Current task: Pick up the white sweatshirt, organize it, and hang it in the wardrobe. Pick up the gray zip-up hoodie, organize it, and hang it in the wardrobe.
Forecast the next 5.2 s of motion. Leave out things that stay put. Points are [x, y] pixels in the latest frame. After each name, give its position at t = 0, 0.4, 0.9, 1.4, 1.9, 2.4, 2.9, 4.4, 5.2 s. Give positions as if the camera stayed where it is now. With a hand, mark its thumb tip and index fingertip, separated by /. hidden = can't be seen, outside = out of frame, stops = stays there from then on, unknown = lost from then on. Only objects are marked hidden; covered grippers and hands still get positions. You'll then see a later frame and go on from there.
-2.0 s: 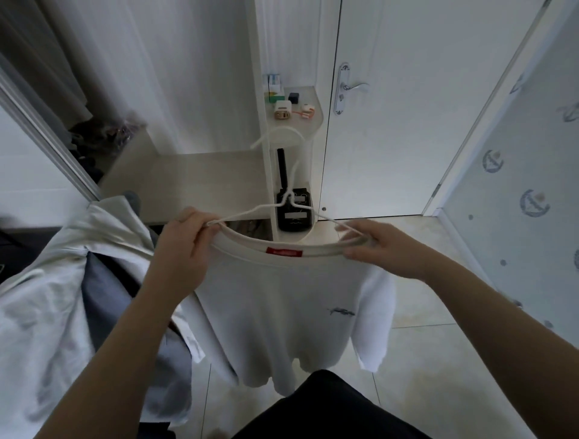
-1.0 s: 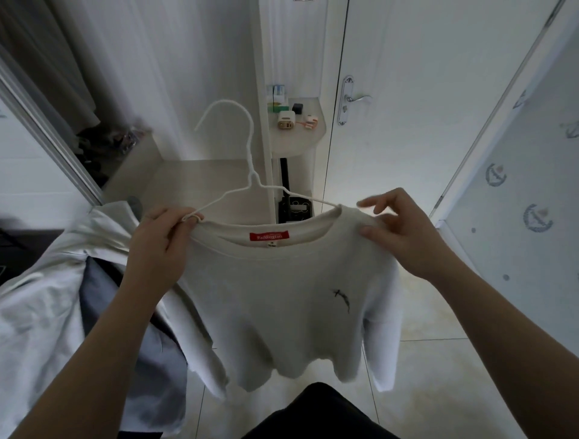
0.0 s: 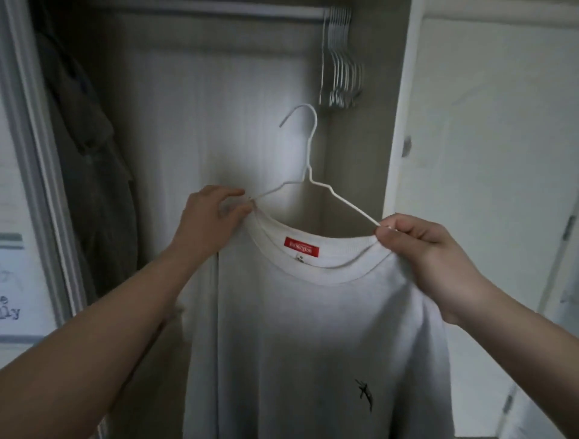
white sweatshirt: [317, 348] [262, 210] [247, 154] [230, 157] [188, 170] [142, 171] [96, 169] hidden hidden
white wire hanger: [308, 190] [257, 74] [235, 21] [217, 52] [208, 60] [144, 53] [79, 50] hidden hidden
left hand: [248, 205]/[243, 194] [244, 138]/[243, 138] [270, 117]/[248, 113] [228, 130]/[219, 127] [178, 126]/[171, 126] [116, 121]/[118, 121] [78, 129]/[72, 110] unknown
right hand: [377, 230]/[383, 246] [298, 97]/[292, 102] [257, 37]/[254, 40] [236, 64]/[237, 62] [206, 74]/[212, 86] [144, 71]/[144, 79] [78, 69]/[78, 76] unknown

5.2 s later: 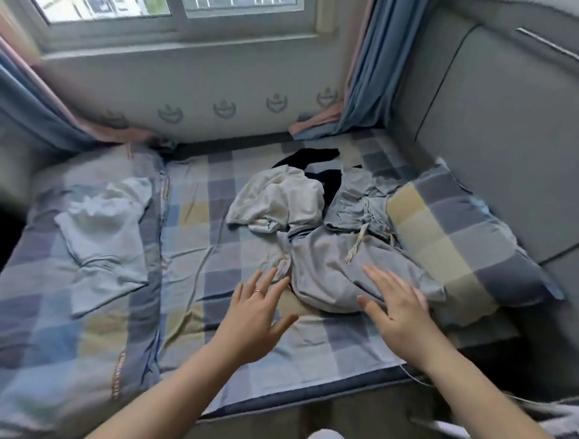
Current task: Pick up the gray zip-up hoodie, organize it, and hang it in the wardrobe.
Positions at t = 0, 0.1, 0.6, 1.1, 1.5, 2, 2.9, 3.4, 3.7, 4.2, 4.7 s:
gray zip-up hoodie: [348, 267] [348, 267] [348, 267] [339, 268] [323, 252] [284, 246] [239, 265] [233, 274] [234, 284] [235, 285] [224, 294]
left hand: [296, 312]/[287, 273] [294, 298]/[284, 271] [294, 306]/[290, 293] [309, 296]/[310, 295] [323, 289]/[314, 285] [273, 285]/[274, 280] [200, 207]/[196, 203] [199, 238]/[211, 236] [187, 228]/[208, 218] [207, 223]/[217, 228] [210, 231]/[214, 249]
right hand: [360, 296]/[356, 265] [353, 280]/[354, 256] [329, 294]/[335, 278] [350, 298]/[349, 295] [341, 255]/[341, 260] [314, 209]/[306, 207] [284, 235]/[282, 238] [255, 248]/[255, 235] [283, 273]/[284, 279] [266, 232]/[259, 230] [248, 234]/[251, 225]

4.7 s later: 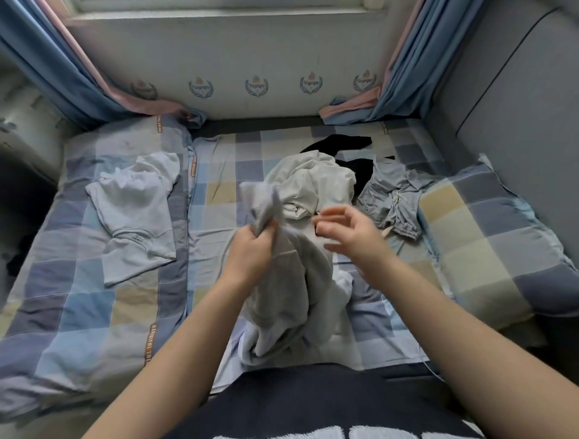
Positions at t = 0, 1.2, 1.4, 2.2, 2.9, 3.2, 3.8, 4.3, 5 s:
gray zip-up hoodie: [288, 285] [294, 278] [312, 262] [298, 259] [298, 272] [327, 270] [327, 270] [300, 292] [295, 304]
left hand: [275, 218]/[277, 238] [257, 219]/[241, 212] [304, 251]/[290, 246] [252, 206]/[265, 201] [259, 217]/[247, 210] [298, 262]/[279, 266] [285, 276]/[292, 276] [266, 241]/[282, 235] [257, 261]/[253, 269]
right hand: [318, 226]/[320, 216] [319, 228]/[321, 234] [322, 201]/[319, 203] [310, 213]/[311, 205] [328, 222]/[316, 222] [350, 201]/[327, 207] [371, 213]/[342, 221] [349, 300]/[348, 304] [329, 256]/[329, 254]

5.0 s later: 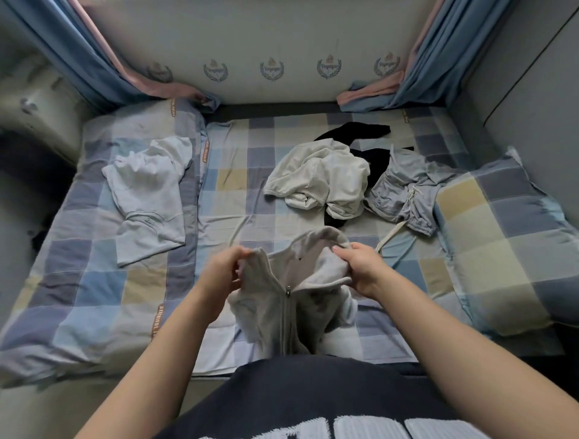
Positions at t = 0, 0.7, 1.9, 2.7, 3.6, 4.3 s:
gray zip-up hoodie: [291, 299] [318, 300] [320, 294] [332, 298] [332, 296] [334, 306]
left hand: [253, 253]/[250, 261] [267, 253]/[284, 256] [284, 283]/[288, 283] [293, 272]/[301, 276] [296, 233]/[312, 245] [337, 246]/[337, 268]
right hand: [330, 251]/[331, 249] [363, 254]/[360, 259] [379, 259]/[362, 248] [369, 287]/[356, 255] [392, 288]/[365, 277] [360, 308]/[367, 316]

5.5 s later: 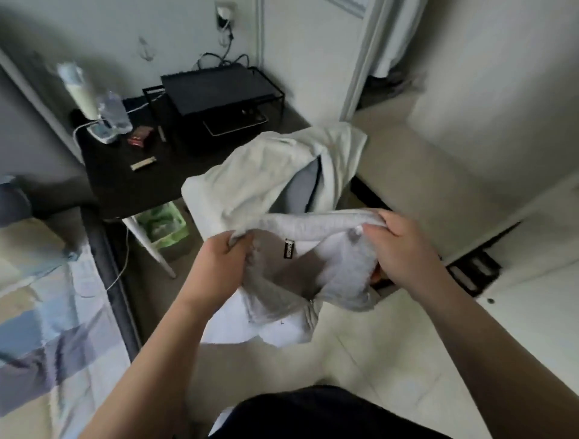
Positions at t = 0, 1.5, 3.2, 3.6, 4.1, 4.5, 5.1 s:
gray zip-up hoodie: [303, 276] outside outside outside outside outside outside
left hand: [246, 237]/[249, 257] outside outside outside outside outside outside
right hand: [364, 225]/[351, 229] outside unknown

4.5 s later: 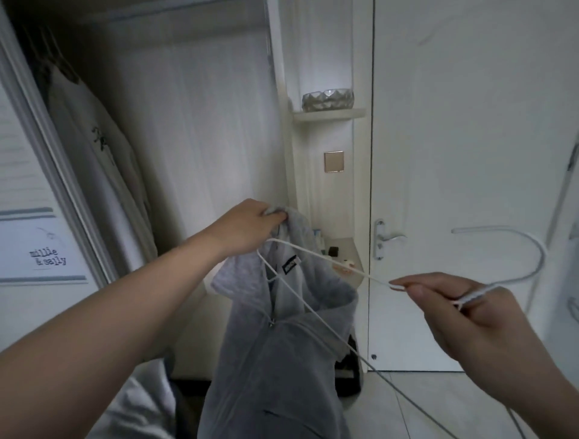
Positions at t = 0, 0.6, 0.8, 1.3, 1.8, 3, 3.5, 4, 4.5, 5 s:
gray zip-up hoodie: [276, 348] outside outside outside outside outside outside outside outside outside
white wire hanger: [389, 321] outside outside outside outside outside outside outside outside outside
left hand: [284, 211]/[270, 234] [353, 303]/[331, 331] [351, 308]/[331, 333] [382, 357]/[365, 384] [365, 430]/[354, 383] outside outside outside outside outside
right hand: [417, 292]/[392, 287] [380, 379]/[366, 396] [434, 390]/[407, 398] [369, 402]/[353, 404] [403, 398]/outside outside outside outside outside outside

